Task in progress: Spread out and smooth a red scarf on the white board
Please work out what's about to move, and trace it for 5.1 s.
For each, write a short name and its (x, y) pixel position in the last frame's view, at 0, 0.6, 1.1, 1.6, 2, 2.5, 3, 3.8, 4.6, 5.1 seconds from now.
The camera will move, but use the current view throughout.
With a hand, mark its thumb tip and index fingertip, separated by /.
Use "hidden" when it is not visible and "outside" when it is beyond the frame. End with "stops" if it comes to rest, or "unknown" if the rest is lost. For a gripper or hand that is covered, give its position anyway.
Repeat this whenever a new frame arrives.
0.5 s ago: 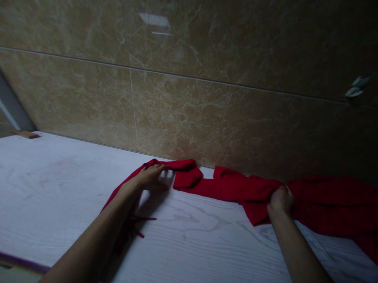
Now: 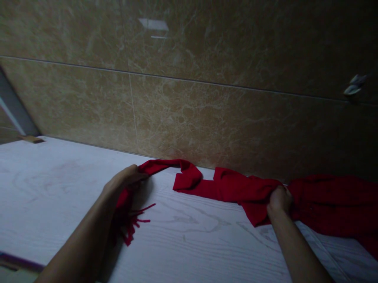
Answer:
red fringed scarf: (204, 189) (198, 193) (198, 176) (196, 193) (195, 190) (191, 194) (192, 204) (202, 199) (200, 182) (199, 183)
left hand: (151, 176)/(144, 180) (158, 160)/(155, 158) (167, 169)/(167, 170) (186, 181)/(191, 176) (183, 169)/(177, 177) (163, 157)/(163, 165) (185, 174)/(185, 161) (201, 200)/(202, 197) (185, 181)/(185, 180) (188, 186)/(194, 174)
right hand: (276, 185)/(274, 185) (256, 179)/(250, 176) (240, 181)/(234, 179) (212, 207)/(203, 214) (218, 198)/(217, 209) (221, 224)/(223, 233) (200, 204)/(203, 202) (209, 184)/(209, 187) (240, 179)/(241, 182) (209, 190)/(205, 188)

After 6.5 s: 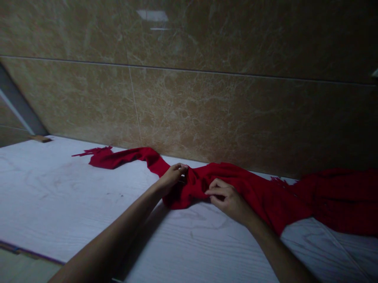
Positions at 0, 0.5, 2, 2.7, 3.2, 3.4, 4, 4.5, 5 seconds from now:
red fringed scarf: (196, 186) (197, 187) (202, 178) (201, 176) (200, 178) (205, 184) (206, 195) (201, 177) (206, 192)
left hand: (191, 167)/(187, 171) (194, 170)/(189, 176) (201, 175)/(198, 181) (198, 171)/(197, 178) (193, 164)/(193, 172) (205, 177)/(202, 182) (210, 186)/(206, 183) (196, 162)/(189, 164) (208, 174)/(209, 175)
right hand: (211, 194)/(203, 197) (214, 198)/(213, 207) (214, 189)/(212, 182) (226, 179)/(216, 173) (225, 178)/(221, 177) (225, 175)/(222, 190) (212, 186)/(211, 182) (211, 193)/(214, 192) (207, 189)/(204, 177)

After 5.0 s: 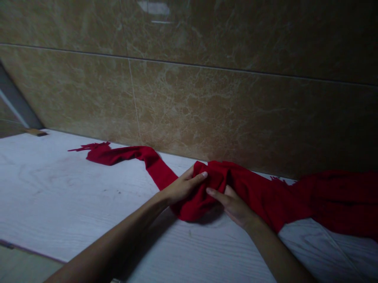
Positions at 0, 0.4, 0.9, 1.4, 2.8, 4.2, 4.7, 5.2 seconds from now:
red fringed scarf: (206, 191) (202, 179) (199, 179) (204, 182) (206, 179) (204, 179) (206, 183) (201, 181)
left hand: (209, 173)/(209, 173) (195, 157)/(193, 158) (185, 152)/(183, 154) (201, 170)/(202, 179) (210, 184)/(205, 181) (192, 159)/(190, 164) (197, 165)/(195, 166) (186, 151)/(189, 153)
right hand: (207, 188)/(204, 176) (205, 195)/(203, 193) (208, 197)/(200, 198) (219, 185)/(217, 191) (210, 178)/(200, 190) (224, 184)/(230, 187) (220, 176)/(219, 171) (220, 181)/(223, 179)

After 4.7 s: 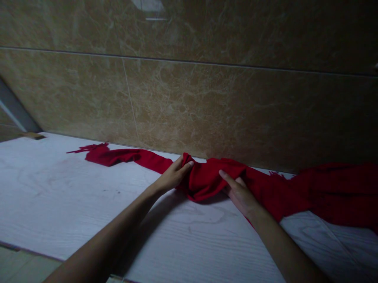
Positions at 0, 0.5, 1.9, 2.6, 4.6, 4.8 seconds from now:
red fringed scarf: (205, 180) (200, 178) (207, 193) (214, 190) (212, 182) (208, 184)
left hand: (195, 162)/(194, 163) (184, 149)/(187, 151) (196, 193)/(202, 179) (203, 189)/(207, 177) (198, 164)/(191, 172) (200, 167)/(194, 176)
right hand: (218, 172)/(217, 168) (219, 177)/(222, 176) (218, 177)/(216, 173) (241, 161)/(239, 162) unknown

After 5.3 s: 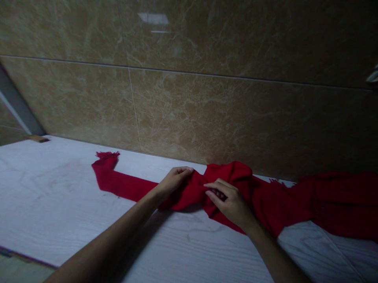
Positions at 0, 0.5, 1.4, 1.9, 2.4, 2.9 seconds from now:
red fringed scarf: (201, 191) (198, 190) (207, 192) (207, 181) (198, 187) (198, 181)
left hand: (197, 170)/(191, 179) (196, 170)/(191, 178) (190, 193)/(192, 191) (187, 172)/(186, 175) (191, 165)/(187, 170) (167, 153)/(164, 159)
right hand: (207, 192)/(203, 191) (202, 202)/(202, 204) (222, 183)/(218, 180) (232, 174)/(229, 167) (199, 203)/(199, 198) (217, 194)/(207, 196)

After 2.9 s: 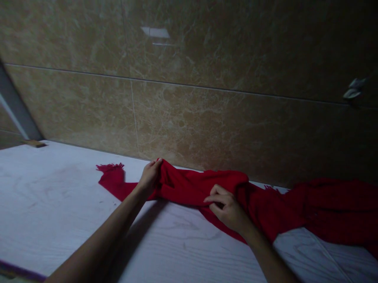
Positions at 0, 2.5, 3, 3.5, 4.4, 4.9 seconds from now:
red fringed scarf: (195, 188) (195, 179) (203, 176) (203, 187) (196, 183) (199, 196)
right hand: (213, 200)/(204, 203) (219, 186)/(216, 186) (254, 179)/(254, 177) (265, 182)/(265, 178) (233, 181)/(230, 177) (206, 193)/(200, 193)

